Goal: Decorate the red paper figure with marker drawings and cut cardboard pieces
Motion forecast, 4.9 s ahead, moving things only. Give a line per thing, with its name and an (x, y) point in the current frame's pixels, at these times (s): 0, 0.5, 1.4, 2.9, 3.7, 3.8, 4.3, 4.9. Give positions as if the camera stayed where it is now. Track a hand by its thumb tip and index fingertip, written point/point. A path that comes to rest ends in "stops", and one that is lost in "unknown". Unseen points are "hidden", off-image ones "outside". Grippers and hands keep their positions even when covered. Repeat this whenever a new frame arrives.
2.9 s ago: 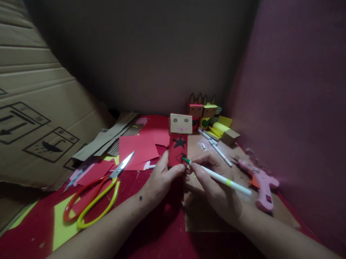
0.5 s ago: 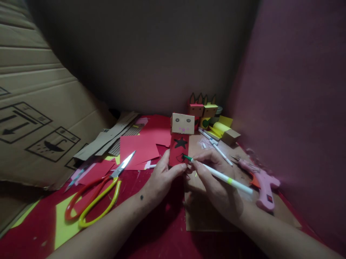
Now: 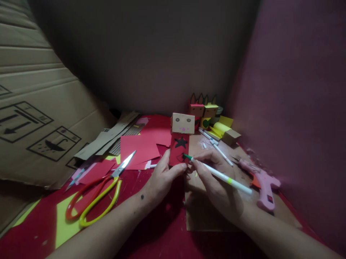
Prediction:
white marker with green tip: (218, 173) (218, 174) (217, 175) (215, 177) (213, 180) (214, 179) (217, 179) (217, 179)
right hand: (196, 162)/(194, 164) (195, 162)/(195, 165) (193, 165)/(193, 167) (193, 165)/(192, 168) (190, 168)/(189, 169) (190, 167)/(190, 169) (193, 166)/(194, 171) (194, 165)/(194, 170)

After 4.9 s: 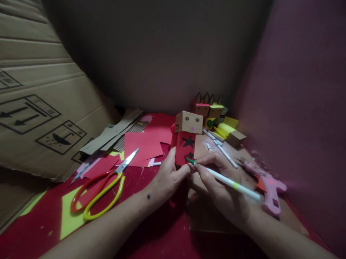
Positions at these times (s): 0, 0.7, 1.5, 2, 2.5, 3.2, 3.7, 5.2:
white marker with green tip: (224, 179) (225, 178) (228, 176) stops

